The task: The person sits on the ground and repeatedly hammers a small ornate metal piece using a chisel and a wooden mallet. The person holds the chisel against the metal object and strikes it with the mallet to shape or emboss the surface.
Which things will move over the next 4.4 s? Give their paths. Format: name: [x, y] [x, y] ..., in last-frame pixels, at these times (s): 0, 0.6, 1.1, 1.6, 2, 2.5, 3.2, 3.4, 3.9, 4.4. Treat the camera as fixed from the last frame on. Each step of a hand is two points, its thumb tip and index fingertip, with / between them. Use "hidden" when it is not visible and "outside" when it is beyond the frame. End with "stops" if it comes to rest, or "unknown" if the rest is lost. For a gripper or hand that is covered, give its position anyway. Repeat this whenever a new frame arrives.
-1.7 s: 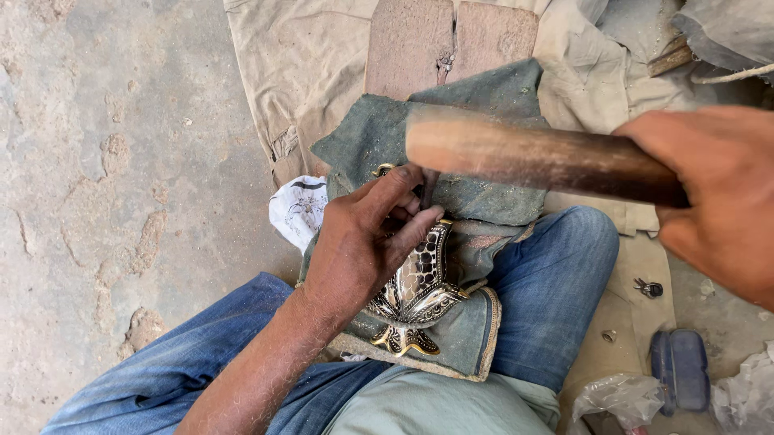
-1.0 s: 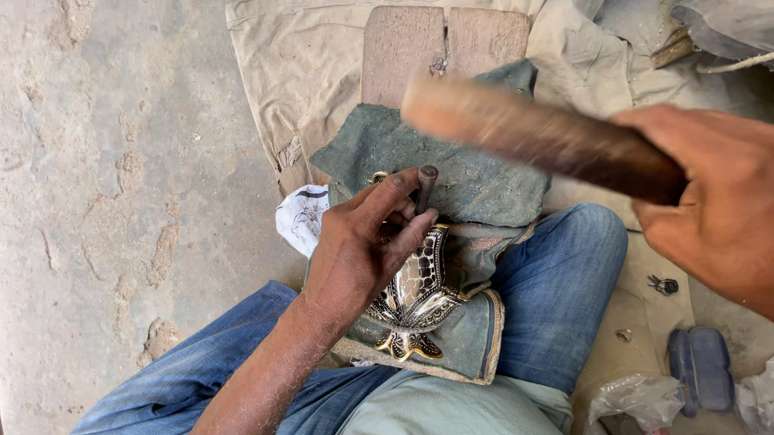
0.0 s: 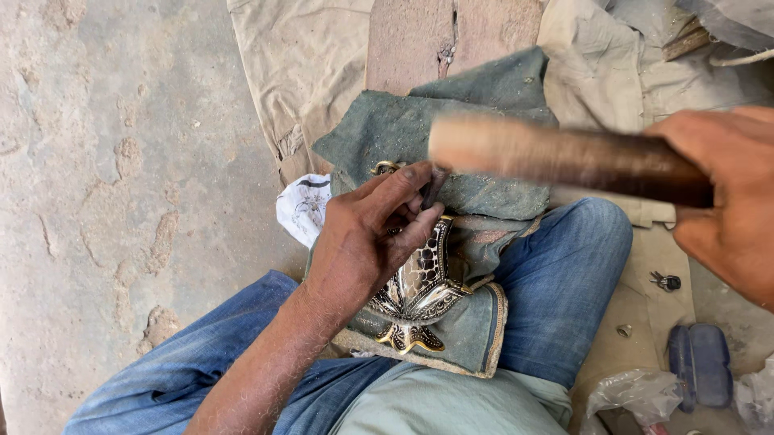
wooden mallet stick: [587, 160] [746, 95] [693, 101] [596, 172] [677, 162] [638, 136] [479, 166] [470, 172] [468, 127] [486, 153]
small metal chisel: [432, 190] [430, 180] [445, 188] [442, 188] [420, 203] [385, 225] [406, 216] [411, 215] [418, 218] [426, 218]
left hand: [434, 218]/[432, 171] [437, 214]/[428, 162] [445, 219]/[448, 171] [445, 214]/[448, 162] [429, 238]/[419, 188] [411, 239]/[381, 232] [422, 238]/[404, 202] [426, 240]/[408, 202] [430, 244]/[413, 200] [431, 249]/[419, 207]
right hand: [639, 175]/[620, 127] [662, 203]/[683, 160] [658, 211]/[649, 166] [645, 201]/[642, 150] [626, 237]/[639, 204] [611, 263]/[614, 167] [562, 212]/[526, 126] [548, 209]/[511, 125] [544, 215]/[519, 120] [539, 230]/[493, 149]

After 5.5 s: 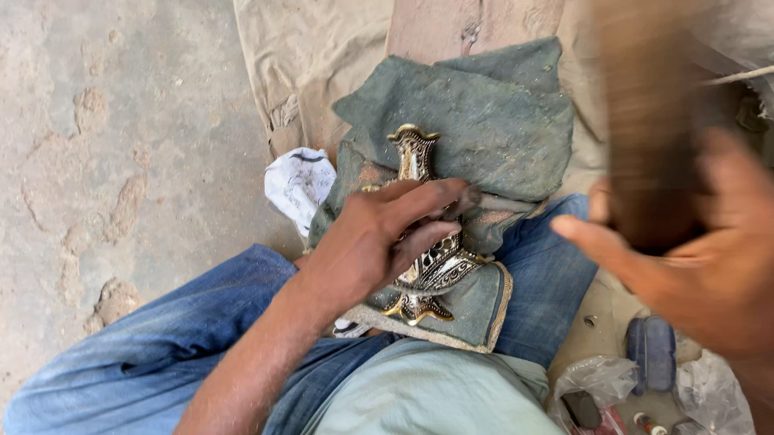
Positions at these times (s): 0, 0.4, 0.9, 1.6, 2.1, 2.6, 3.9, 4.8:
wooden mallet stick: [651, 127] [747, 251] [680, 221] [666, 175] [704, 151] [711, 151] [593, 192] [710, 159]
small metal chisel: [457, 207] [467, 205] [471, 207] [470, 214] [475, 209] [472, 211] [465, 211] [462, 204]
left hand: [453, 234]/[459, 188] [460, 231]/[471, 183] [466, 238]/[476, 189] [464, 240]/[475, 199] [466, 240]/[475, 195] [465, 240]/[475, 192] [459, 239]/[470, 192] [466, 234]/[464, 202]
right hand: [573, 227]/[598, 196] [648, 303]/[647, 259] [621, 279]/[643, 236] [625, 261]/[631, 221] [605, 230]/[619, 196] [615, 223]/[639, 174] [626, 236]/[629, 195] [627, 235]/[647, 204]

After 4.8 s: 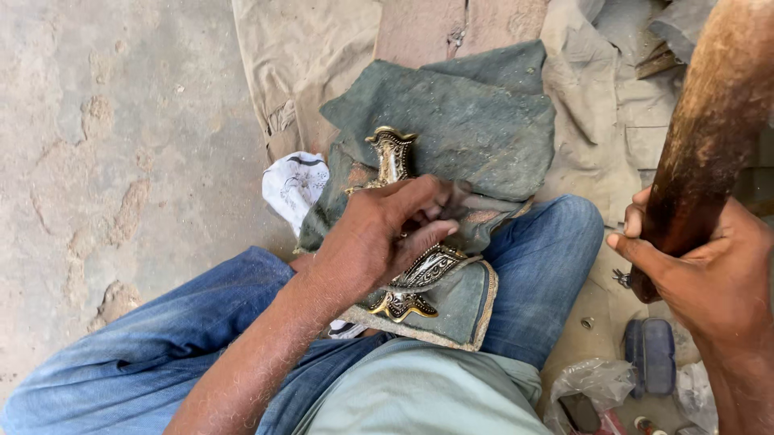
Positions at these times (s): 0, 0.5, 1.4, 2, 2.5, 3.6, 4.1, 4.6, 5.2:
wooden mallet stick: [701, 157] [691, 161] [606, 207] [644, 193] [594, 219] [642, 265] [602, 286] [584, 274] [536, 200]
small metal chisel: [450, 202] [457, 203] [467, 204] [464, 209] [464, 212] [486, 228] [490, 242] [391, 200] [402, 221]
left hand: [454, 231]/[451, 200] [452, 229]/[458, 187] [457, 232]/[468, 190] [457, 231]/[468, 189] [455, 235]/[469, 192] [472, 248]/[499, 215] [479, 243]/[511, 229] [410, 223]/[396, 192] [424, 236]/[400, 213]
right hand: [622, 235]/[640, 203] [640, 243]/[646, 210] [629, 256]/[627, 214] [628, 253]/[628, 209] [635, 256]/[643, 220] [568, 320]/[589, 295] [553, 315]/[568, 312] [551, 295]/[563, 270] [657, 239]/[629, 175]

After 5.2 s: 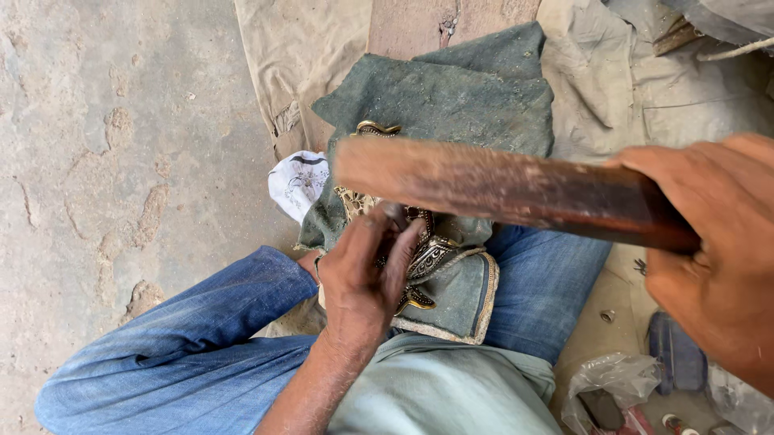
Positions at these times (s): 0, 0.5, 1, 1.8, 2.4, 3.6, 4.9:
wooden mallet stick: [532, 192] [518, 198] [495, 185] [521, 191] [577, 129] [527, 199] [505, 212]
small metal chisel: [395, 217] [397, 218] [400, 218] [411, 218] [411, 214] [414, 218] [430, 228]
left hand: [419, 232]/[393, 210] [419, 226]/[398, 197] [421, 230]/[402, 208] [423, 234]/[408, 202] [420, 235]/[407, 204] [421, 243]/[414, 205] [435, 251]/[442, 203]
right hand: [664, 230]/[628, 162] [630, 233]/[597, 171] [607, 227]/[572, 163] [610, 227]/[571, 175] [619, 222]/[611, 173] [581, 255]/[597, 229] [555, 267]/[567, 233]

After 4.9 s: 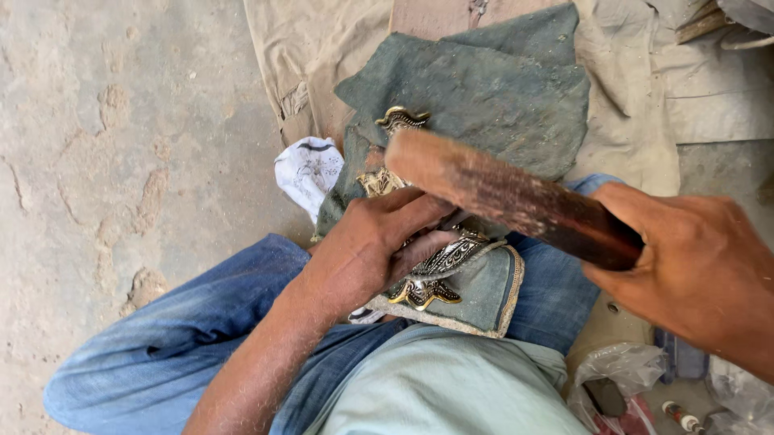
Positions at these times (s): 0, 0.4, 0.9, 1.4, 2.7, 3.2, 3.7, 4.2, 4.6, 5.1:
wooden mallet stick: [522, 202] [605, 150] [536, 208] [662, 118] [502, 109] [503, 173] [493, 168] [502, 148] [494, 168] [501, 152]
small metal chisel: [452, 219] [464, 214] [457, 221] [404, 205] [411, 186] [417, 199] [424, 199] [425, 196] [431, 202] [419, 198]
left hand: [457, 244]/[466, 193] [456, 245]/[465, 201] [455, 243]/[469, 203] [430, 224]/[406, 204] [428, 204]/[410, 184] [429, 218]/[414, 184] [435, 221]/[421, 187] [435, 222]/[426, 179] [435, 225]/[431, 188] [426, 221]/[420, 189]
right hand: [573, 260]/[587, 226] [574, 249]/[601, 217] [573, 254]/[595, 223] [616, 215]/[648, 192] [523, 154]/[501, 84] [582, 204]/[559, 113] [560, 205]/[533, 113] [567, 204]/[569, 102] [555, 210]/[543, 122] [559, 219]/[566, 125]

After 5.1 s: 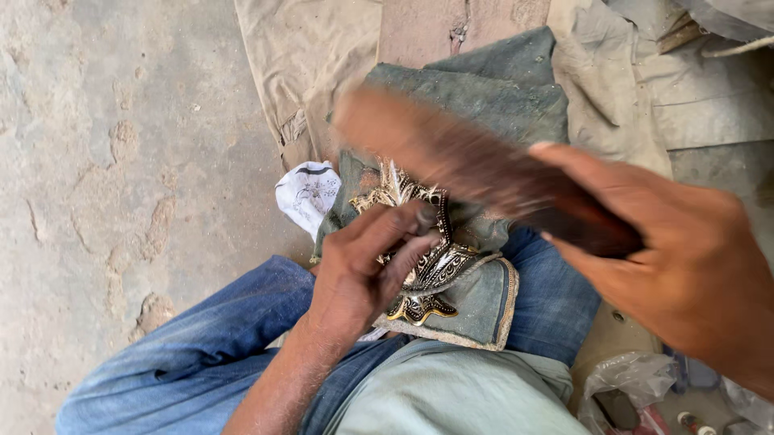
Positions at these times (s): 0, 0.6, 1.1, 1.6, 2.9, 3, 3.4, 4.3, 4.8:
wooden mallet stick: [502, 175] [522, 143] [531, 196] [524, 182] [526, 186] [521, 179] [652, 216] [590, 280] [599, 278]
small metal chisel: [424, 221] [408, 208] [417, 213] [424, 207] [434, 214] [434, 221] [481, 214] [487, 234] [486, 230]
left hand: [432, 243]/[425, 213] [427, 228]/[408, 196] [431, 230]/[415, 194] [436, 234]/[423, 199] [436, 243]/[433, 198] [439, 243]/[435, 197] [468, 241]/[485, 202] [476, 254]/[503, 216] [480, 249]/[507, 217]
right hand: [564, 239]/[563, 149] [593, 222]/[571, 120] [597, 225]/[564, 147] [584, 219]/[566, 144] [578, 246]/[564, 172] [575, 248]/[580, 175] [598, 275]/[631, 235] [592, 333]/[612, 303] [611, 327]/[625, 300]

